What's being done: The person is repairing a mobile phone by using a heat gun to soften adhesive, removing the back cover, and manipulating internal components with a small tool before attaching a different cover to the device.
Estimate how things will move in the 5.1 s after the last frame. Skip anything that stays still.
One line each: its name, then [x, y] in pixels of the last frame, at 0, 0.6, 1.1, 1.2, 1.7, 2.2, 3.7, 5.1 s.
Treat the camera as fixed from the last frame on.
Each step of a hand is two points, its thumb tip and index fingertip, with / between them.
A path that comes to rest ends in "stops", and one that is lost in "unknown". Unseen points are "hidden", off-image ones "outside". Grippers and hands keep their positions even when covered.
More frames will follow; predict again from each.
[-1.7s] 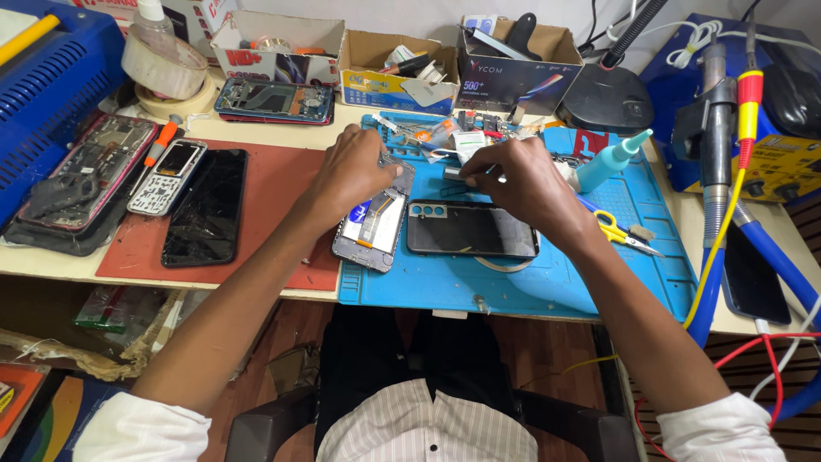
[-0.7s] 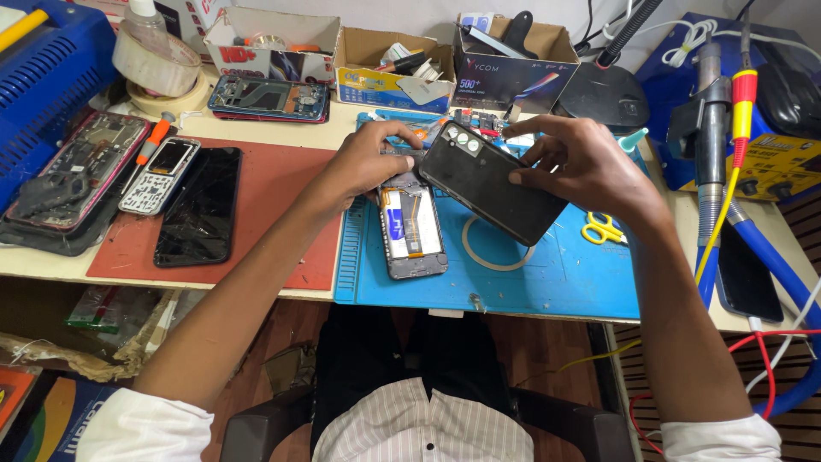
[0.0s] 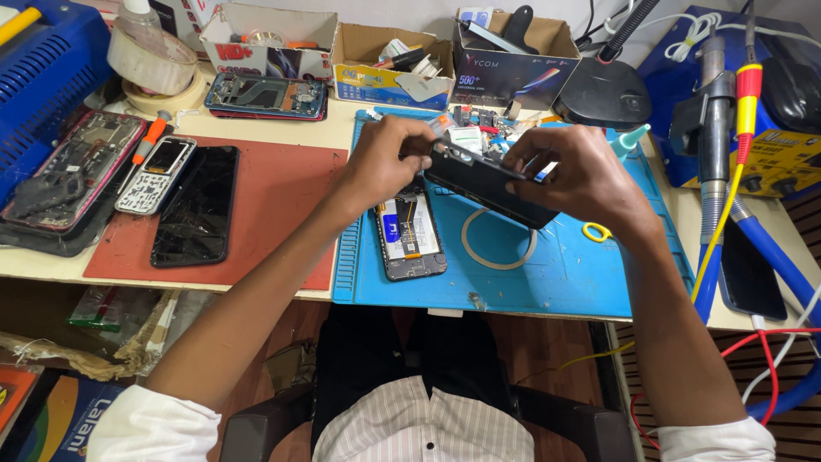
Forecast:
black phone back cover: [490, 185] [488, 184] [484, 187] [486, 182] [496, 153] [460, 141] stops
left hand: [422, 158]/[434, 141] [432, 176]/[439, 164] [427, 177]/[437, 161] [433, 168]/[443, 149] [439, 142]/[436, 134] [410, 128]/[404, 106] [406, 151]/[406, 149] [402, 157]/[396, 158]
right hand: [510, 192]/[512, 169] [509, 202]/[486, 170] [513, 197]/[482, 165] [518, 195]/[492, 158] [518, 151]/[525, 116] [470, 206]/[459, 197] [471, 207]/[471, 201] [450, 277]/[445, 273]

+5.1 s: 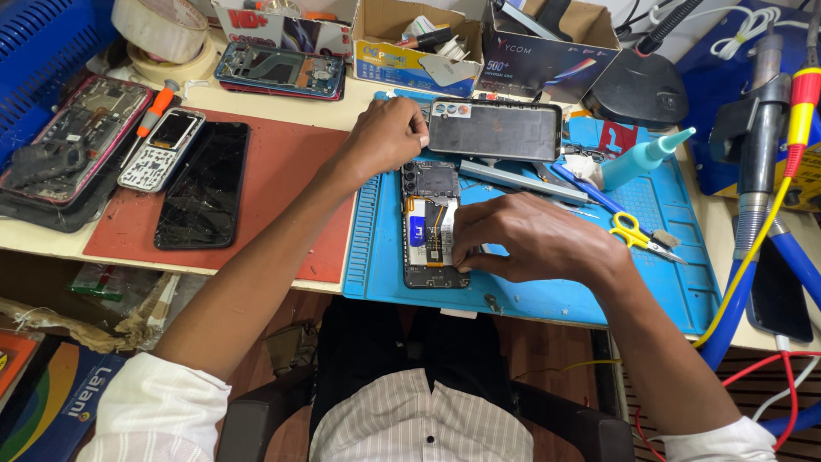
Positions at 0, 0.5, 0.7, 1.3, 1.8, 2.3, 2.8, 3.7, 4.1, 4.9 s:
left hand: [423, 138]/[417, 139] [429, 143]/[426, 140] [427, 156]/[429, 146] [429, 149]/[426, 145] [474, 170]/[476, 172] [478, 161]/[475, 161] [464, 137]/[457, 142] stops
right hand: [470, 272]/[465, 268] [504, 200]/[492, 187] [500, 184]/[496, 170] [507, 184]/[509, 165] [485, 168]/[482, 158] [485, 162]/[486, 154] [447, 231]/[443, 222] [414, 270]/[409, 261] [410, 274]/[408, 264] [419, 260]/[403, 254]

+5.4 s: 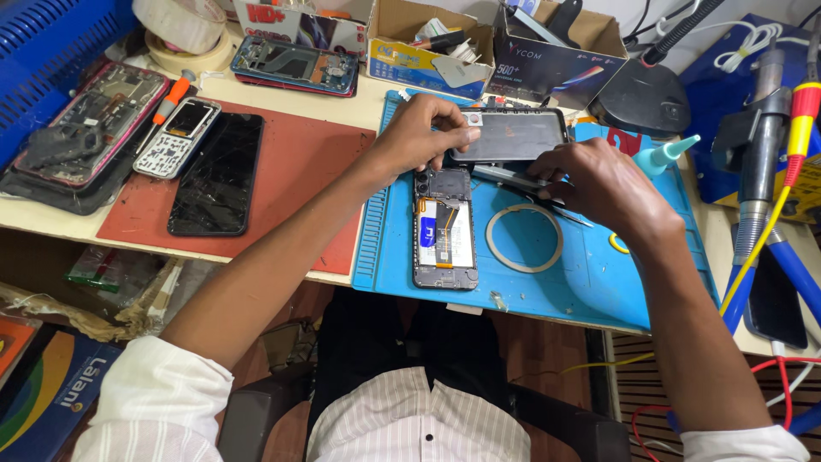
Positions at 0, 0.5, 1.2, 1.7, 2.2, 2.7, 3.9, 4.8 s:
grey electric screwdriver: [523, 182] [516, 169] [474, 107] [499, 136] [492, 148] [482, 169] [475, 178] [454, 195]
left hand: [476, 135]/[462, 143] [482, 124]/[472, 141] [486, 146]/[482, 135] [485, 187]/[507, 142] [494, 186]/[477, 187] [501, 186]/[497, 191] [502, 201]/[503, 195] [507, 201]/[506, 198]
right hand: [544, 191]/[534, 170] [562, 186]/[538, 162] [467, 162]/[463, 124] [484, 185]/[469, 139] [468, 209]/[462, 163] [455, 231]/[453, 190] [448, 239]/[446, 199] [425, 252]/[431, 231]

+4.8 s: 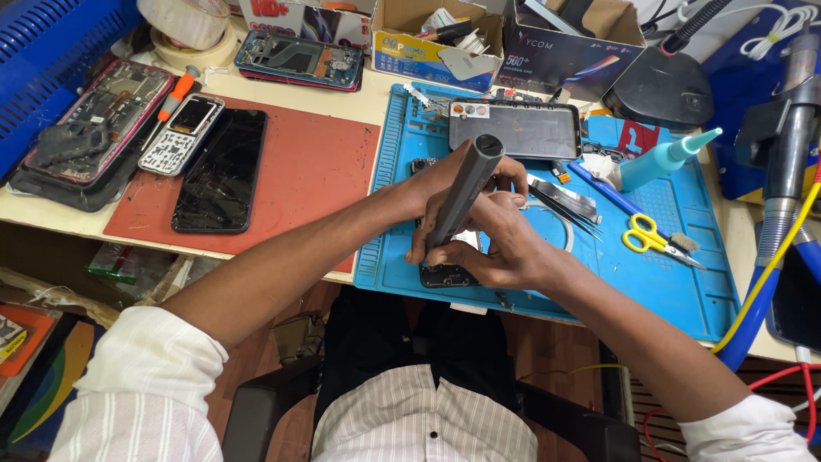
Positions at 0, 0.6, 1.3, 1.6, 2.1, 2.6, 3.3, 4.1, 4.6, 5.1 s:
grey electric screwdriver: [462, 195] [462, 199] [453, 203] [449, 199] [532, 160] [526, 163] [523, 169] [526, 188] [522, 194] [522, 196]
left hand: [518, 202]/[517, 198] [522, 203]/[519, 199] [516, 205]/[513, 201] [510, 205]/[517, 198] [503, 214]/[496, 200] [504, 227]/[500, 205] [506, 213]/[502, 207] [509, 227]/[517, 213] [510, 231]/[514, 215] [513, 231]/[526, 214]
right hand: [429, 255]/[435, 233] [425, 259]/[429, 240] [425, 259]/[425, 243] [424, 259]/[422, 243] [501, 234]/[500, 200] [498, 238]/[495, 202] [498, 244]/[491, 212] [496, 256]/[491, 230] [490, 261]/[495, 239] [488, 264]/[491, 243]

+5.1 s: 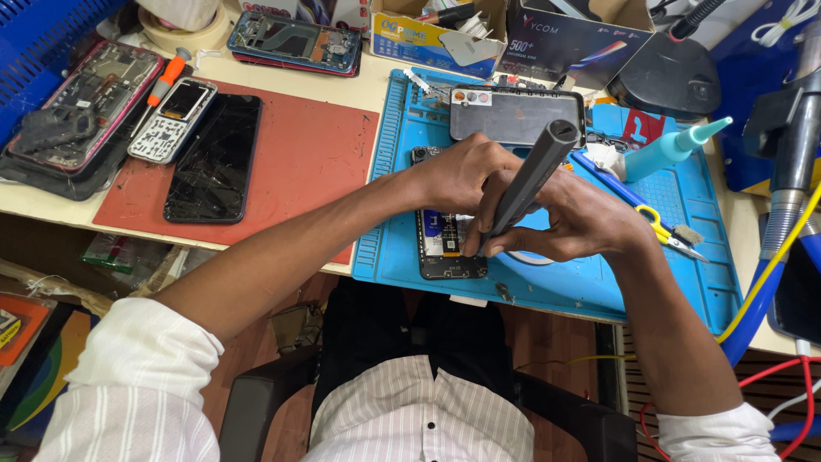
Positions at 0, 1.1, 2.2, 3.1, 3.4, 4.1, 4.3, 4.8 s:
black phone back cover: [516, 117] [516, 117] [516, 117] [513, 124] [512, 136] [523, 114] [527, 115] [581, 59]
grey electric screwdriver: [527, 184] [522, 185] [538, 190] [559, 198] stops
left hand: [515, 219]/[529, 202] [518, 216]/[531, 195] [456, 76]/[455, 66] [457, 94]/[452, 59] [460, 87]/[450, 52] [467, 76]/[452, 64] [459, 59]/[451, 65] [464, 79]/[453, 59]
right hand: [491, 253]/[495, 232] [489, 255]/[489, 234] [551, 226]/[550, 188] [569, 142]/[580, 129] [556, 121]/[557, 92] [563, 114]/[556, 97] [562, 112]/[553, 95] [620, 70]/[617, 51]

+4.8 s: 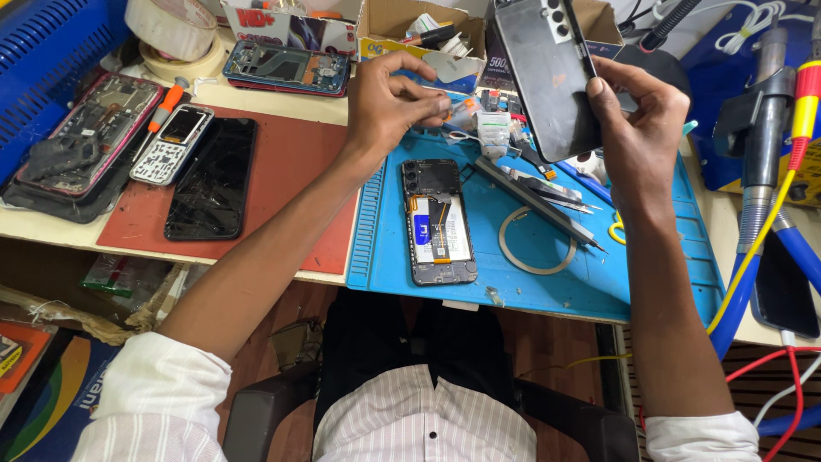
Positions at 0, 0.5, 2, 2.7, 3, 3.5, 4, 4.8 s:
black phone back cover: [552, 74] [529, 95] [384, 161] [404, 155] [406, 182] [409, 177] [405, 185] [426, 198]
opened phone with exposed battery: [437, 222] [437, 222] [443, 220] [464, 212] [462, 211] [460, 209] [467, 196] [472, 169]
left hand: [446, 97]/[436, 78] [444, 111]/[455, 106] [408, 110]/[405, 122] [409, 75]/[420, 84] [424, 94]/[440, 109] [422, 88]/[444, 114] [410, 86]/[435, 128] [434, 114]/[449, 128]
right hand: [590, 84]/[586, 66] [556, 112]/[556, 86] [419, 250]/[441, 157] [450, 245]/[470, 154] [449, 243]/[466, 153] [446, 243]/[467, 152] [453, 236]/[477, 139] [452, 206]/[479, 124]

